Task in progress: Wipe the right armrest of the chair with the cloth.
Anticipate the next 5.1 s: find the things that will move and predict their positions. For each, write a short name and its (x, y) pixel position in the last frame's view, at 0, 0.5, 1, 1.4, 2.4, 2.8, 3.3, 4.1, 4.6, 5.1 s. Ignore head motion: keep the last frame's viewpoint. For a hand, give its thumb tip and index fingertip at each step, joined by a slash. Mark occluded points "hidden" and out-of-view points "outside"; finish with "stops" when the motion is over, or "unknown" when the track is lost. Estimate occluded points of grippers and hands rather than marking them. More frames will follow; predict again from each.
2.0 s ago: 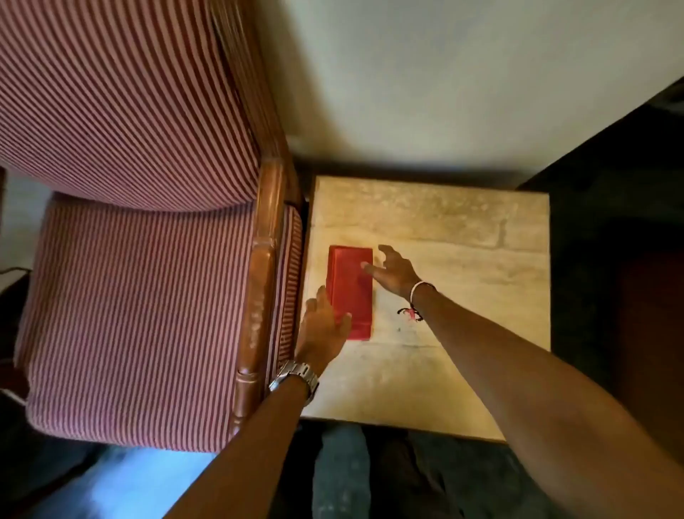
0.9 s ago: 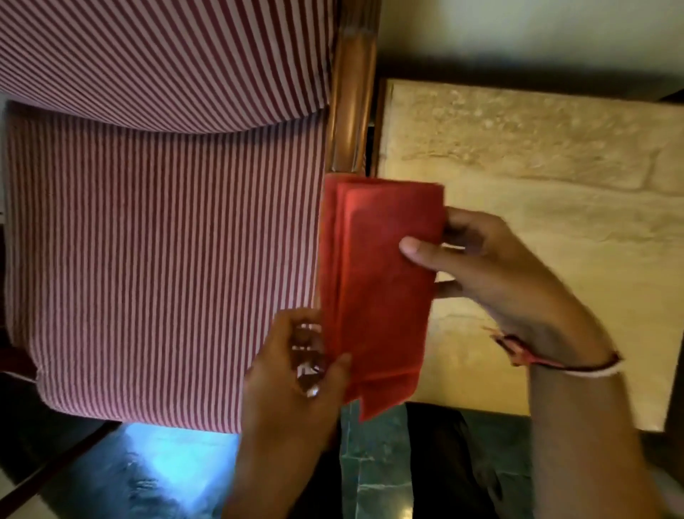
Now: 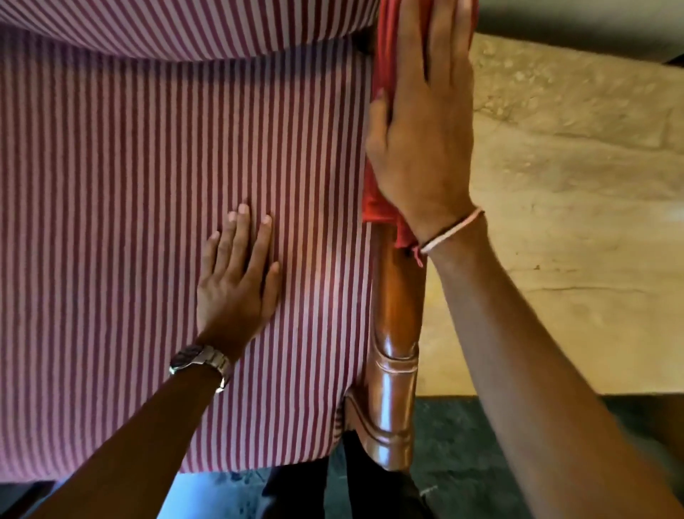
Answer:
folded red cloth: (411, 112) (410, 126) (414, 85) (406, 216) (401, 266) (401, 316) (400, 314) (410, 124) (414, 109) (411, 299)
left hand: (271, 262)/(258, 220) (270, 262)/(257, 220) (270, 263)/(257, 220) (269, 262)/(257, 219) (267, 263)/(256, 221) (268, 263)/(256, 221) (269, 263)/(257, 221) (274, 264)/(258, 217) (273, 263)/(259, 218) (293, 247)/(304, 237)
right hand: (399, 86)/(426, 9) (399, 107)/(423, 28) (388, 57)/outside (369, 181)/(405, 114) (358, 262)/(397, 178) (351, 324)/(383, 243) (355, 317)/(387, 242) (377, 127)/(414, 27) (374, 112)/(412, 5) (448, 232)/(480, 188)

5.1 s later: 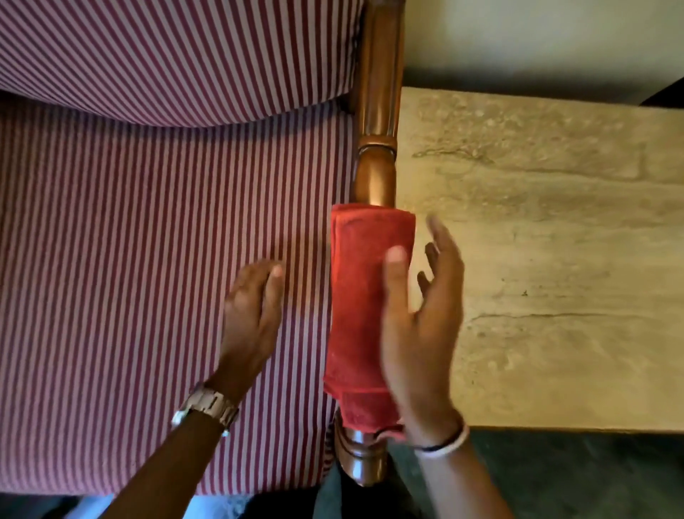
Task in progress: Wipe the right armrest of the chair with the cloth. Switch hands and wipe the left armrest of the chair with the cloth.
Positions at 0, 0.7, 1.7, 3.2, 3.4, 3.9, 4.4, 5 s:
folded red cloth: (370, 312) (76, 269) outside outside outside outside outside outside
left hand: (277, 272)/(290, 264) (48, 269)/(55, 233) outside outside outside outside outside outside
right hand: (392, 251)/(423, 216) (110, 212)/(95, 196) (56, 253)/(80, 212) (61, 253)/(78, 210) (59, 252)/(78, 211) (59, 254)/(79, 210) outside outside

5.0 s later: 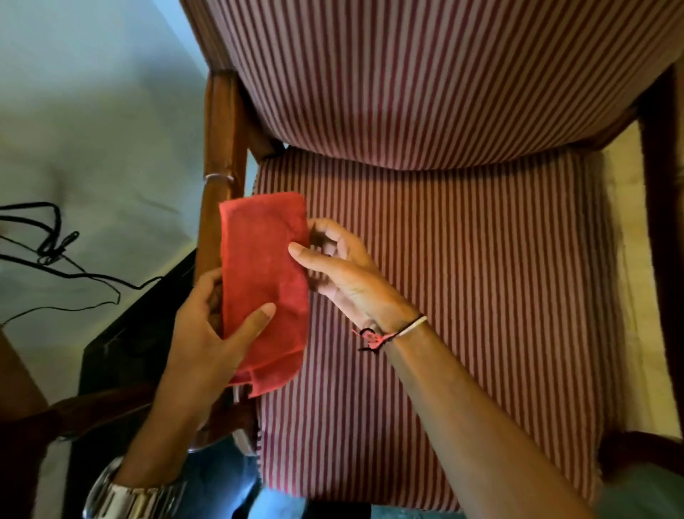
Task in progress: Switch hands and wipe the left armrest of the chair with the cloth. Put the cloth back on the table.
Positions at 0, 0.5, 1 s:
folded red cloth: (266, 289) outside outside
left hand: (272, 310)/(246, 272) outside outside
right hand: (288, 251)/(291, 232) outside outside

